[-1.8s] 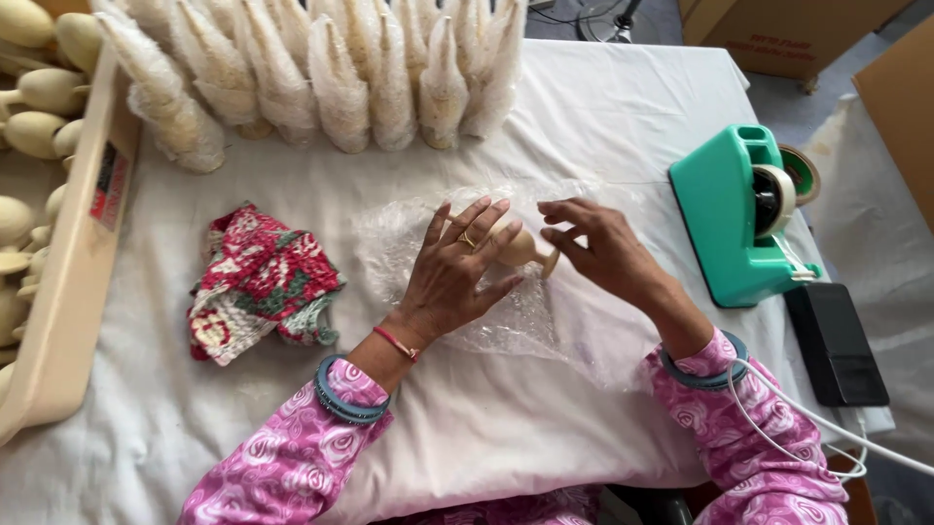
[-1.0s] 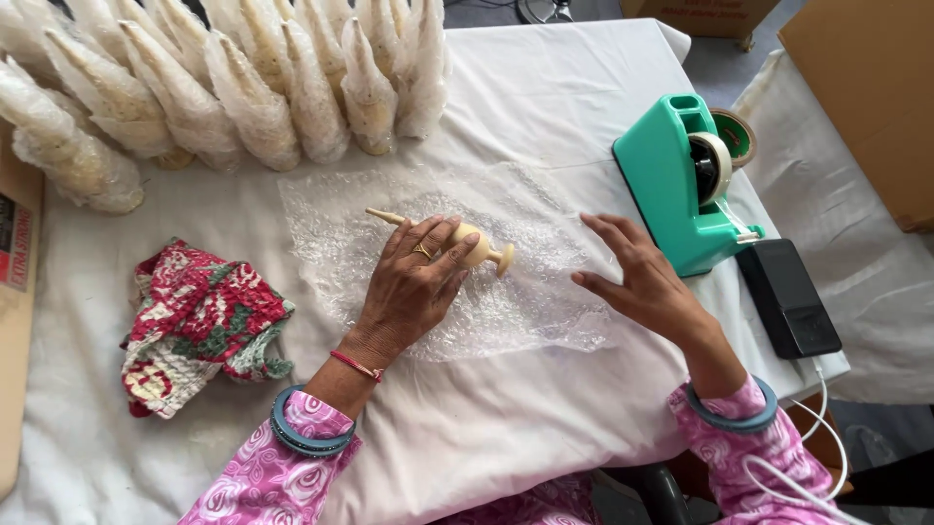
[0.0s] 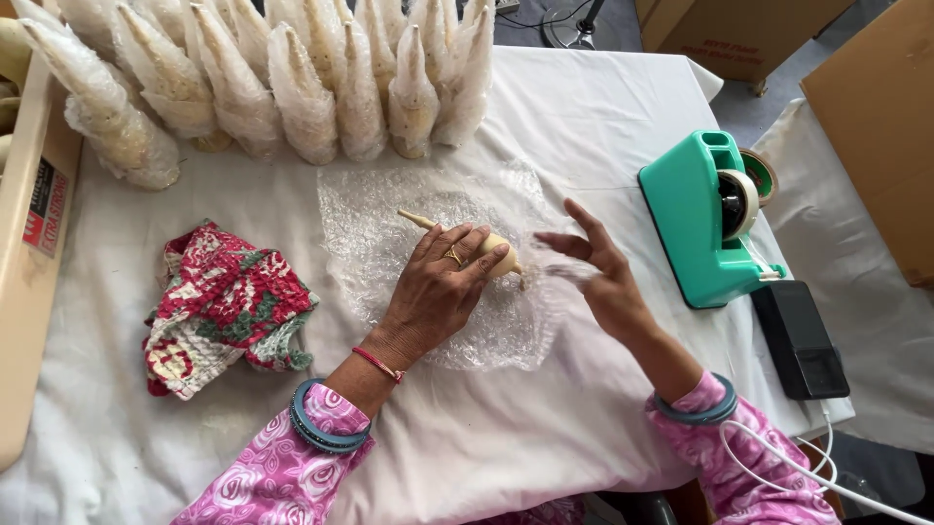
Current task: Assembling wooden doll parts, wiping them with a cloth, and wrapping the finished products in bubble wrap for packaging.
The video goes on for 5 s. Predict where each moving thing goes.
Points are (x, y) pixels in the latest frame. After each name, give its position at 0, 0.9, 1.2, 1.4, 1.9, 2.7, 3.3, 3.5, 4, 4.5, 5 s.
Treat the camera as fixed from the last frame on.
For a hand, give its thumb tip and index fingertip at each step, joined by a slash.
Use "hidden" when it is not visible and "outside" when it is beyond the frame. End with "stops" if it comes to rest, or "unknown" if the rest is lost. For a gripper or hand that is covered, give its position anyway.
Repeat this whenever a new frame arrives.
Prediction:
pointed wooden doll: (483, 246) (474, 250) (480, 253) (481, 251) (474, 252) (467, 255) (474, 250) (473, 253) (468, 251) (454, 247) (456, 241)
clear bubble wrap sheet: (452, 271) (442, 255) (442, 250) (439, 252) (433, 259) (439, 273) (423, 266) (420, 265) (415, 267) (420, 281) (427, 274)
left hand: (484, 278)/(503, 247) (500, 289)/(507, 259) (489, 284)/(497, 260) (487, 281)/(500, 259) (479, 276)/(502, 252) (474, 237)/(442, 172) (473, 278)/(477, 272) (477, 282)/(482, 270) (478, 284)/(487, 267) (447, 255)/(443, 260) (412, 200)/(423, 202)
right hand: (557, 271)/(567, 203) (509, 285)/(510, 234) (555, 231)/(556, 220) (528, 246)/(542, 213) (518, 243)/(524, 242) (510, 264)/(503, 249) (509, 280)/(507, 248) (510, 281)/(505, 249) (507, 236)/(496, 203) (462, 261)/(459, 216) (463, 267)/(460, 213)

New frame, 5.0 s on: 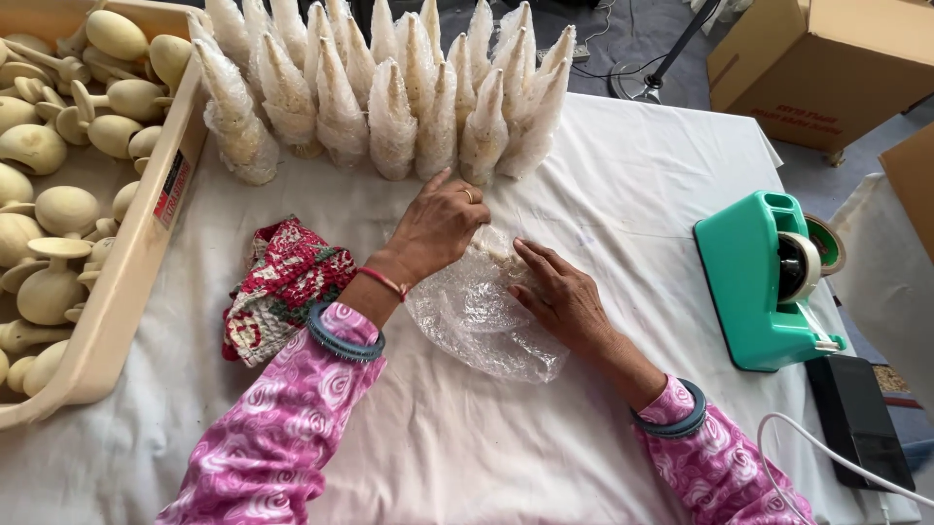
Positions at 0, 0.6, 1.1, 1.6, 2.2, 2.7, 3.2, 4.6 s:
clear bubble wrap sheet: (479, 292) (481, 308) (478, 301) (496, 312) (497, 313) (483, 302) (489, 303) (493, 306)
left hand: (472, 223)/(482, 226) (465, 281)/(458, 281) (426, 252)/(396, 213) (471, 283)/(472, 277) (485, 276)/(440, 199) (414, 285)/(413, 274) (424, 326)/(443, 297) (499, 262)/(498, 248)
right hand: (512, 290)/(517, 240) (512, 292)/(498, 278) (506, 289)/(502, 278) (506, 291)/(501, 279) (505, 293)/(499, 255) (510, 290)/(495, 271) (511, 284)/(497, 266) (514, 282)/(520, 243)

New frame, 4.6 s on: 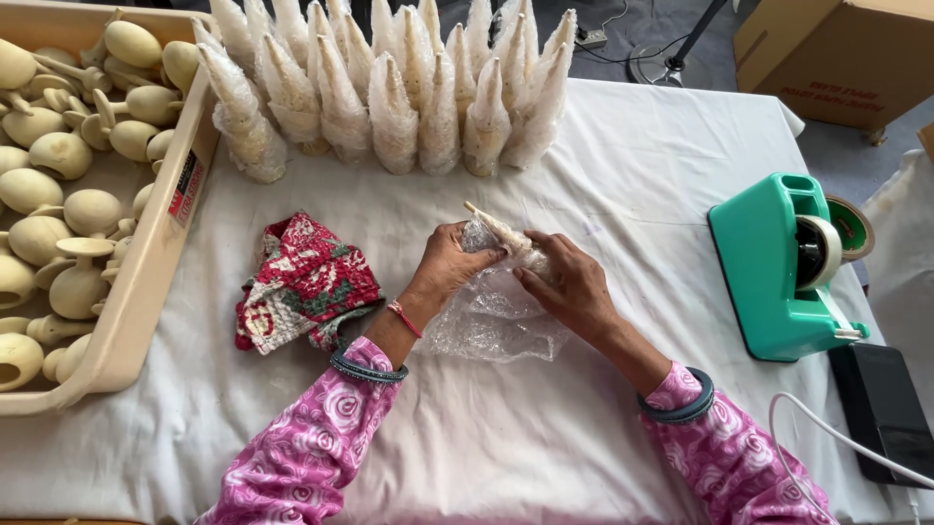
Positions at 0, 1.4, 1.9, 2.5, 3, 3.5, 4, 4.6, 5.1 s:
pointed wooden doll: (522, 251) (551, 253) (549, 267) (540, 263) (529, 253) (532, 251) (528, 261) (528, 253) (536, 267)
clear bubble wrap sheet: (499, 296) (531, 276) (530, 281) (538, 296) (534, 298) (528, 290) (521, 295) (530, 279) (548, 292)
left hand: (505, 252)/(505, 239) (471, 243)/(466, 162) (452, 209)/(454, 195) (508, 279)/(506, 269) (509, 293)/(506, 287) (486, 240)/(474, 220) (487, 260)/(487, 243) (522, 285)/(524, 255) (480, 240)/(474, 224)
right hand: (518, 272)/(524, 232) (559, 256)/(544, 251) (549, 273)/(539, 256) (544, 266)/(534, 254) (548, 276)/(518, 260) (556, 255)/(532, 266) (523, 276)/(528, 260) (524, 268)/(531, 222) (556, 259)/(537, 251)

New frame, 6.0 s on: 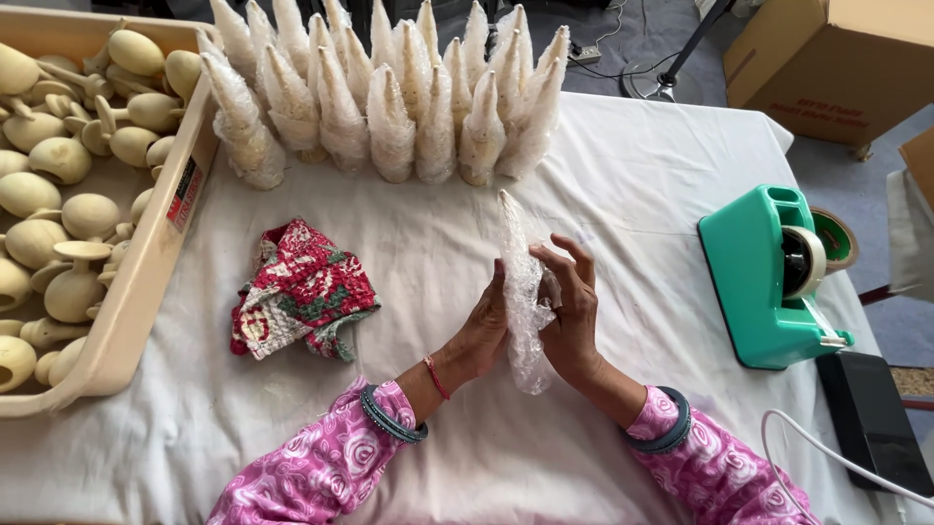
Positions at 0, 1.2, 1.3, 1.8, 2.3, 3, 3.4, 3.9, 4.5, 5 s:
pointed wooden doll: (521, 280) (514, 271) (517, 277) (523, 294) (511, 260) (487, 245) (489, 258) (480, 255) (504, 274) (517, 266)
clear bubble wrap sheet: (524, 296) (526, 289) (522, 295) (524, 313) (511, 277) (491, 240) (493, 252) (488, 253) (506, 263) (520, 252)
left hand: (495, 266)/(535, 264) (541, 286)/(521, 278) (542, 292)/(535, 280) (535, 302)/(547, 296) (523, 272)/(524, 257) (506, 260)/(488, 234) (505, 265)/(493, 236) (500, 263)/(485, 234) (477, 251)/(512, 246) (509, 260)/(516, 259)
right hand: (526, 290)/(533, 249) (552, 267)/(550, 252) (548, 268)/(548, 252) (547, 280)/(537, 265) (557, 259)/(585, 219) (490, 313)/(504, 307) (508, 288)/(521, 279) (533, 295)/(535, 272) (519, 285)/(533, 265) (526, 275)/(545, 279)

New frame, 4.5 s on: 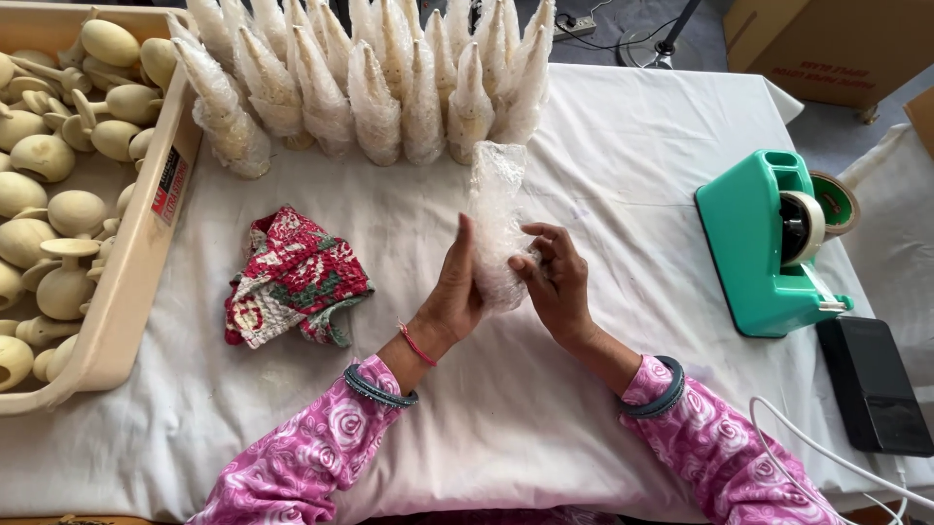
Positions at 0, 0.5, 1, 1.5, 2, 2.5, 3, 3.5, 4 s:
pointed wooden doll: (496, 245) (510, 236) (508, 245) (505, 232) (512, 237) (514, 245) (515, 271) (527, 267) (512, 278)
clear bubble wrap sheet: (498, 233) (512, 222) (513, 234) (520, 226) (522, 243) (519, 242) (513, 271) (527, 267) (513, 275)
left hand: (466, 222)/(504, 217) (501, 229)/(509, 229) (526, 263)/(523, 221) (534, 271)/(489, 216) (526, 262)/(524, 227) (535, 271)/(511, 226) (503, 276)/(543, 266) (527, 264)/(543, 249) (506, 259)/(535, 258)
right hand: (512, 255)/(526, 234) (519, 245)/(539, 248) (522, 265)/(524, 217) (533, 249)/(538, 242) (536, 250)/(531, 239) (564, 224)/(571, 213) (545, 238)/(528, 220) (558, 230)/(542, 224) (555, 245)/(535, 247)

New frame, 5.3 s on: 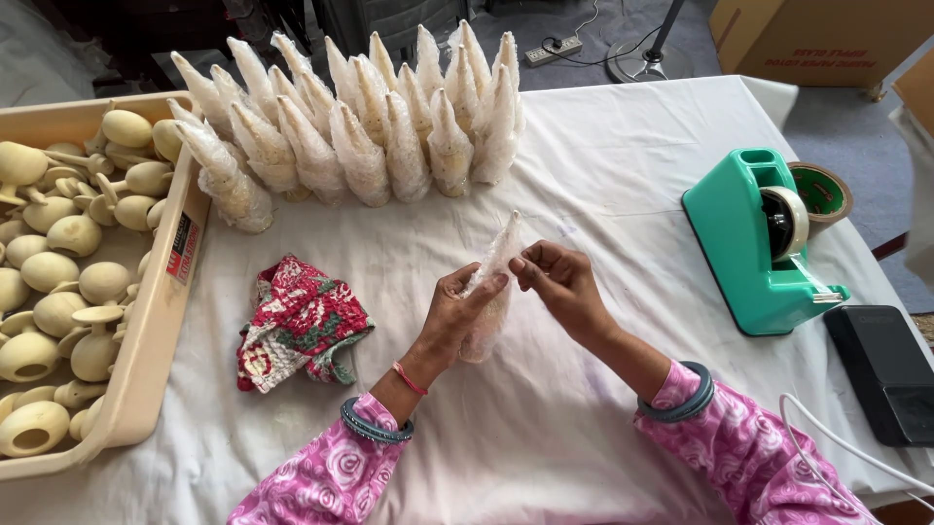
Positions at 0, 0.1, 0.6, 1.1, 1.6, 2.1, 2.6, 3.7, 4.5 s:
pointed wooden doll: (489, 298) (490, 302) (489, 323) (495, 318) (495, 322) (486, 314) (492, 315) (497, 313) (481, 305)
clear bubble wrap sheet: (489, 298) (490, 302) (489, 323) (495, 318) (495, 322) (486, 314) (492, 315) (497, 313) (481, 305)
strip of clear tape: (810, 276) (810, 276) (810, 276) (810, 276) (810, 276) (810, 276) (822, 271) (810, 267) (834, 301)
left hand: (500, 275)/(506, 275) (493, 273)/(509, 280) (483, 278)/(521, 302) (505, 281)/(527, 287) (502, 288)/(524, 279) (494, 278)/(512, 275) (498, 281)/(503, 293) (500, 278)/(510, 286) (475, 272)/(487, 273)
right hand: (517, 263)/(519, 277) (515, 267)/(522, 283) (512, 281)/(492, 279) (519, 277)/(512, 280) (522, 275)/(522, 281) (514, 273)/(500, 268) (858, 289)/(858, 281) (820, 269)/(812, 270) (843, 310)/(856, 304)

